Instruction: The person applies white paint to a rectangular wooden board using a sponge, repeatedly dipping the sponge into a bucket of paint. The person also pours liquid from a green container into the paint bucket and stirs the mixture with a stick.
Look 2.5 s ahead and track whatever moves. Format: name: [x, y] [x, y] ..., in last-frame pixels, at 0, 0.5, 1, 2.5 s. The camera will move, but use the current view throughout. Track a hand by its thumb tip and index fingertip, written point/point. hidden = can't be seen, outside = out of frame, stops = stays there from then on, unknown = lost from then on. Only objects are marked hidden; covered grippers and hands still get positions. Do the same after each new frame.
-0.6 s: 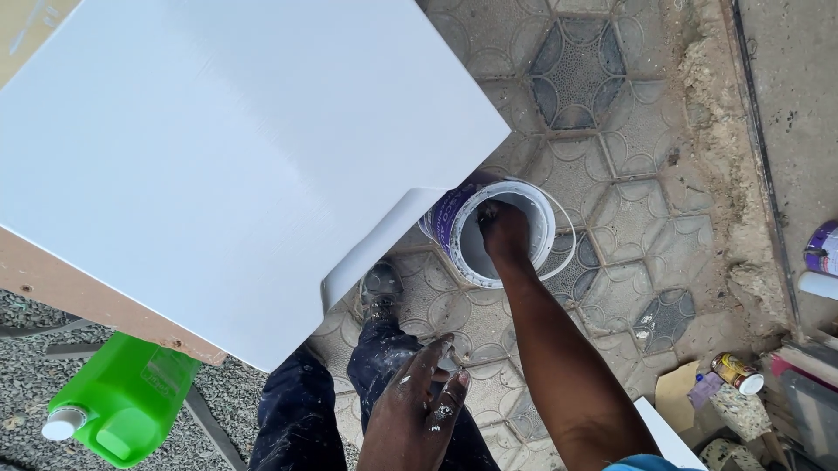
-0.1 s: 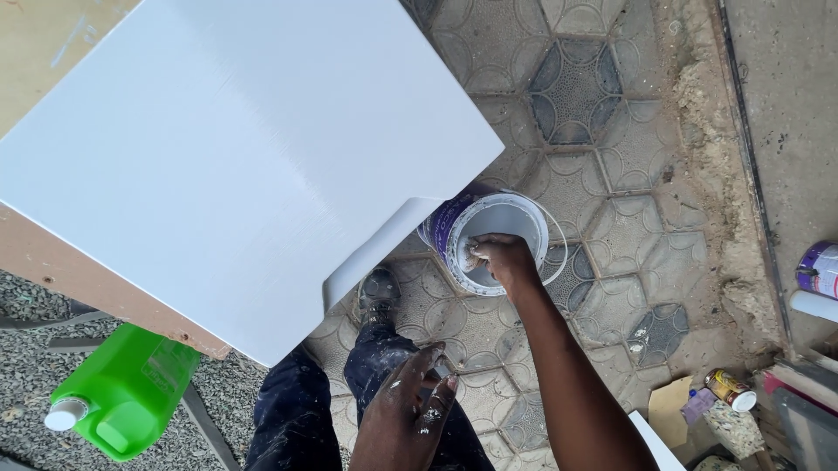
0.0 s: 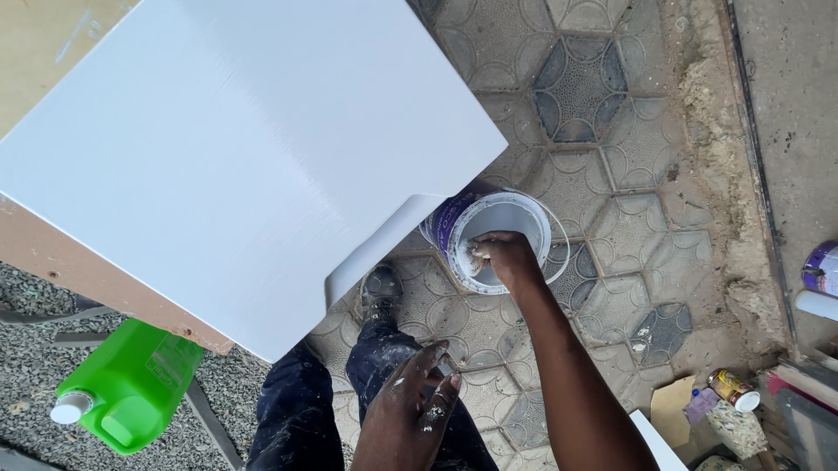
small paint-soaked white sponge: [469, 258] [492, 256] [475, 277] [292, 325]
left hand: [456, 380]/[444, 347] [474, 385]/[464, 349] [474, 388]/[466, 354] outside
right hand: [474, 251]/[468, 245] [507, 255]/[500, 257] [492, 268]/[479, 272] [296, 344]/[297, 321]

